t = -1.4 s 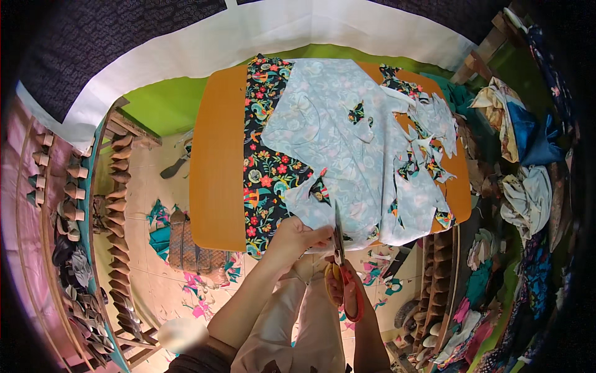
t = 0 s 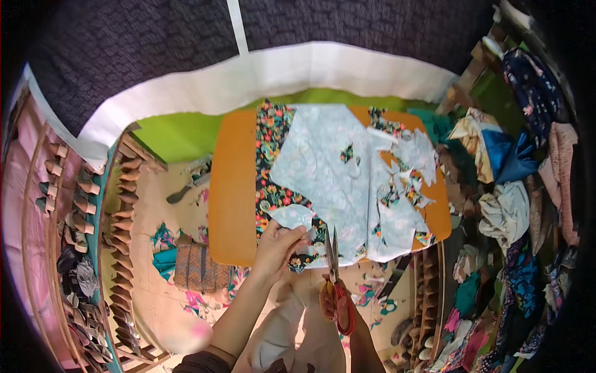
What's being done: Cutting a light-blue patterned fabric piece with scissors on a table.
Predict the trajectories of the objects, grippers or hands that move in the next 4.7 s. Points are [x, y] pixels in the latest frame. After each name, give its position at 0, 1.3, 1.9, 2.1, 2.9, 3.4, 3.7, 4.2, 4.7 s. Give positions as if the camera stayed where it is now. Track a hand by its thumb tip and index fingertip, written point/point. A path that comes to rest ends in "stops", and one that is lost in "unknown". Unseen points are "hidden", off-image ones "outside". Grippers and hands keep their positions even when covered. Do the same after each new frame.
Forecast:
scissors with red and yellow handles: [334, 278] [429, 210] [437, 206] [434, 208] [442, 217] [443, 220] [441, 218] [434, 216] [427, 221]
small light-blue patterned fabric piece: [292, 218] [403, 147] [409, 151] [407, 151] [406, 169] [414, 177] [411, 171] [408, 175] [400, 186]
left hand: [304, 228]/[297, 219] [423, 165]/[407, 151] [425, 170]/[411, 152] [425, 173]/[410, 149] [419, 205]/[398, 157] [425, 214]/[410, 164] [425, 206]/[405, 162] [417, 182]/[397, 161] [409, 194]/[388, 169]
right hand: [343, 296]/[326, 278] [438, 233]/[413, 206] [456, 224]/[418, 207] [455, 222]/[415, 211] [468, 227]/[421, 222] [466, 229]/[425, 226] [465, 230]/[424, 225] [454, 236]/[418, 220] [441, 237]/[414, 228]

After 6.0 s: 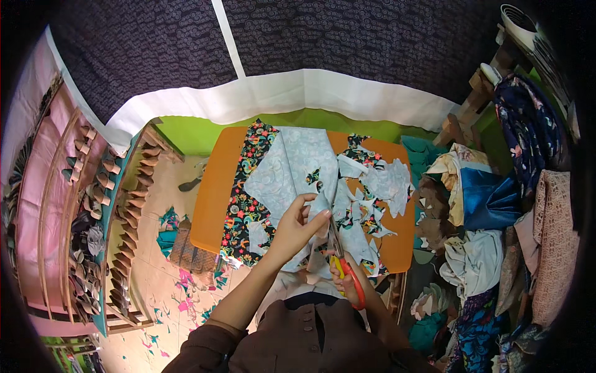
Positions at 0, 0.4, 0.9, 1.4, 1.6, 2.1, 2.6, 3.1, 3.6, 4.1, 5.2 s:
small light-blue patterned fabric piece: [319, 213] [325, 211] [322, 213] [326, 215] [326, 217] [333, 216] [336, 217] [334, 206] [331, 211] [331, 207] [327, 215]
left hand: [327, 213]/[323, 206] [324, 217]/[318, 220] [326, 215]/[323, 217] [331, 216]/[331, 215] [330, 216]/[331, 215] [335, 218]/[329, 225] [330, 208]/[328, 209] [328, 208]/[326, 209] [326, 206]/[325, 208] [329, 207]/[326, 205] [328, 215]/[318, 225]

